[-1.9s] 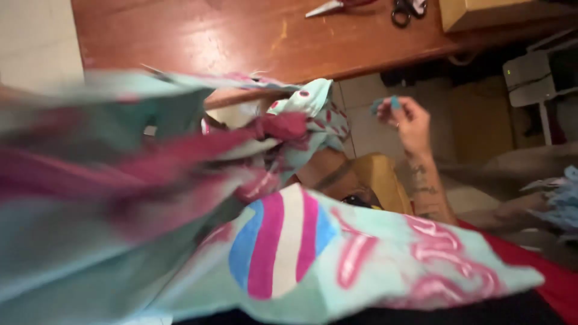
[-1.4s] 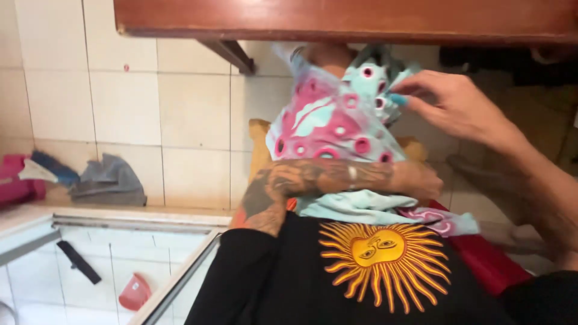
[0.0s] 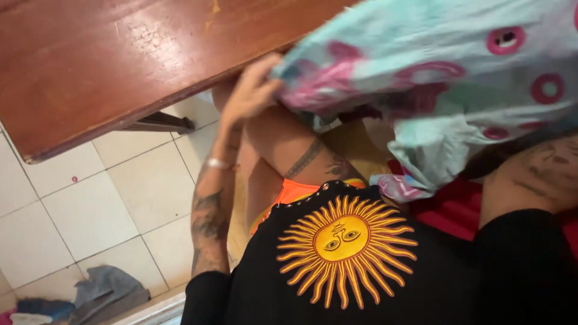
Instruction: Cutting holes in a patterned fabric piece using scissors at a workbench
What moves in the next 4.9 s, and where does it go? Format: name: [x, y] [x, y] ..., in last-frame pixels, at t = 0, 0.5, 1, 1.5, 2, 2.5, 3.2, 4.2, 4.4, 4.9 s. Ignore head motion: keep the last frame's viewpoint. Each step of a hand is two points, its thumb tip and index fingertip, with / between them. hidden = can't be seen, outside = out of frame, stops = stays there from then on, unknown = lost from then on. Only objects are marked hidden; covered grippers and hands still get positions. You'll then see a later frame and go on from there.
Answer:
mint and pink patterned fabric with grommets: [433, 86] [270, 172] [272, 140] [264, 125] [276, 120] [281, 121] [284, 121] [247, 128] [244, 126] [252, 124]
left hand: [284, 82]/[288, 71] [34, 312]/outside [157, 177]/[149, 170] [305, 169]/[290, 129] [240, 108]/[230, 92] [262, 103]/[253, 91] [216, 135]/[199, 124] [192, 118]/[186, 130] [192, 121]/[186, 133] [185, 98]/[200, 99]

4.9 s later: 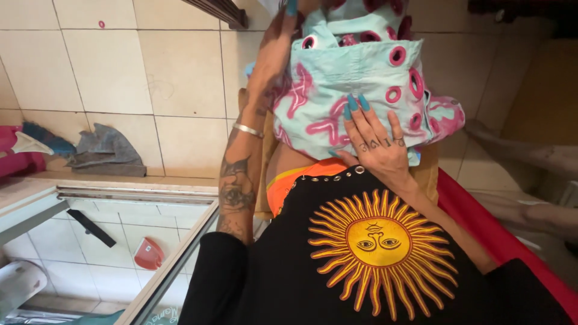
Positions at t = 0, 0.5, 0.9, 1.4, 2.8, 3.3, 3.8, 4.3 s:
mint and pink patterned fabric with grommets: [352, 86] [363, 91] [353, 93] [358, 90] [353, 92] [356, 98] [340, 103] [342, 103]
left hand: [291, 14]/[299, 18] [305, 56]/[312, 39] [296, 82]/[303, 75] [297, 64]/[317, 66] [278, 68]/[312, 70] [297, 110]/[282, 71] [270, 77]/[258, 70] [314, 86]/[306, 73]
right hand: [333, 151]/[346, 119] [337, 154]/[353, 124] [338, 156]/[349, 124] [338, 156]/[349, 123] [338, 159]/[347, 127] [452, 93]/[467, 71] [429, 115]/[439, 101] [382, 71]/[396, 55]

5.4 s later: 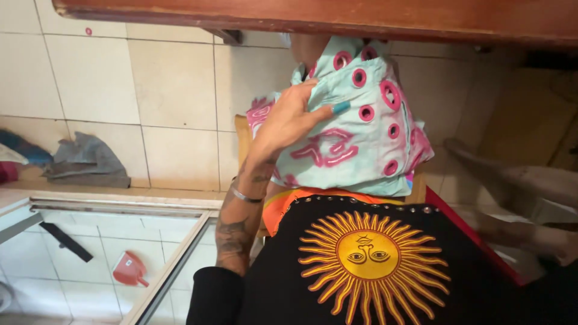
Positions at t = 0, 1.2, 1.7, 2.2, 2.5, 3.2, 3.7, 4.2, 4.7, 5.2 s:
mint and pink patterned fabric with grommets: [348, 122] [342, 122] [352, 125] [358, 125] [361, 124] [360, 118] [353, 108] [346, 110] [342, 115] [346, 116]
black-handled scissors: hidden hidden [442, 130] [418, 126] [415, 125] [425, 156] [407, 152] [410, 143] [417, 123] [412, 119]
left hand: [335, 112]/[324, 111] [335, 120]/[315, 119] [340, 121]/[322, 126] [342, 105]/[309, 119] [341, 101]/[310, 116] [349, 102]/[346, 103] [348, 87]/[323, 108] [349, 94]/[315, 107] [344, 95]/[324, 115] [346, 95]/[327, 118]

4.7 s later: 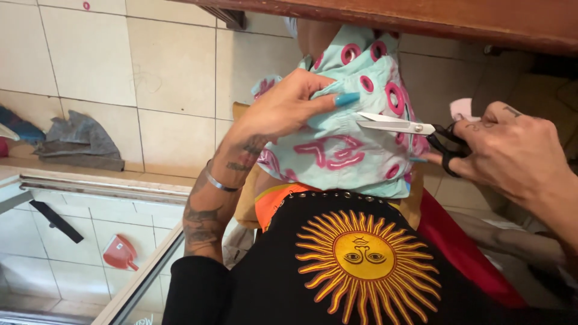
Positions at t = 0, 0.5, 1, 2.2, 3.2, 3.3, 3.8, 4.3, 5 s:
mint and pink patterned fabric with grommets: [348, 117] [352, 119] [360, 118] [378, 119] [352, 120] [351, 119] [347, 127] [353, 120] [379, 121]
black-handled scissors: [424, 129] [419, 125] [415, 135] [393, 166] [435, 122] [434, 121] [434, 118] [456, 133] [438, 153]
left hand: [351, 97]/[328, 116] [354, 97]/[331, 120] [350, 97]/[332, 119] [356, 121]/[360, 131] [354, 107]/[355, 126] [356, 107]/[352, 127] [355, 111]/[332, 130] [344, 109]/[355, 120] [352, 124]/[369, 131]
right hand: [432, 164]/[471, 138] [445, 160]/[472, 128] [423, 166]/[456, 147] [382, 188]/[407, 177] [459, 125]/[502, 141] [454, 122]/[502, 141] [440, 99]/[501, 129] [455, 138]/[507, 159] [484, 156]/[494, 191]

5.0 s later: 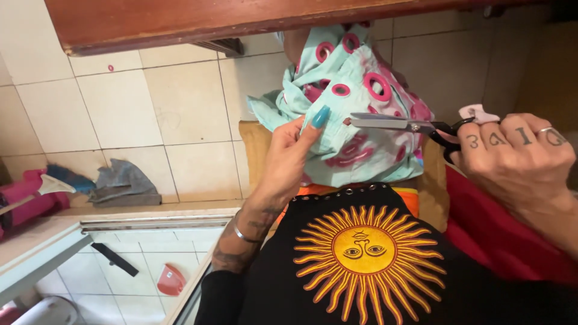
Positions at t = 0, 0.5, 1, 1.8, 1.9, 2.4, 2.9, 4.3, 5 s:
mint and pink patterned fabric with grommets: [348, 108] [352, 108] [346, 107] [324, 122] [321, 124] [328, 125] [340, 123] [366, 111] [359, 110]
black-handled scissors: [423, 127] [425, 127] [429, 127] [413, 106] [408, 105] [422, 106] [426, 113] [415, 151] [402, 161]
left hand: [321, 117]/[343, 120] [325, 117]/[335, 135] [320, 115]/[326, 132] [332, 116]/[311, 136] [334, 115]/[309, 134] [338, 117]/[319, 139] [340, 114]/[339, 140] [328, 113]/[333, 133] [327, 119]/[343, 117]
right hand: [466, 121]/[487, 153] [489, 125]/[486, 150] [475, 139]/[489, 144] [490, 62]/[511, 58] [471, 66]/[518, 48] [509, 77]/[492, 57] [494, 97]/[498, 86] [417, 183]/[449, 162] [389, 193]/[412, 166]

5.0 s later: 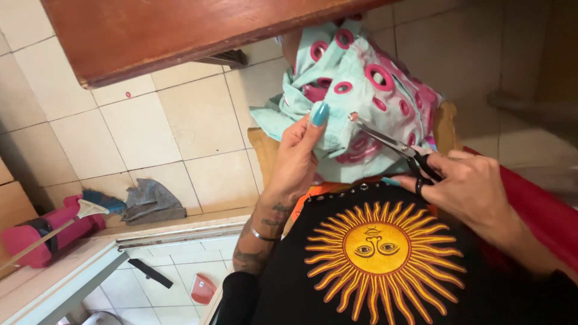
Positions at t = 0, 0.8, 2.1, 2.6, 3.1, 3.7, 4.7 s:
mint and pink patterned fabric with grommets: [352, 104] [354, 99] [359, 55] [353, 58] [352, 57] [326, 76] [306, 112]
black-handled scissors: [405, 150] [412, 156] outside outside outside outside hidden
small pink grommet: hidden hidden outside outside outside [368, 35] [321, 101]
left hand: [322, 117]/[338, 113] [322, 117]/[340, 110] [295, 58]/[312, 72] [292, 61]/[309, 70] [296, 61]/[313, 72] [315, 63]/[308, 75] [333, 119]/[315, 123]
right hand: [398, 184]/[419, 154] [396, 175]/[407, 168] unknown

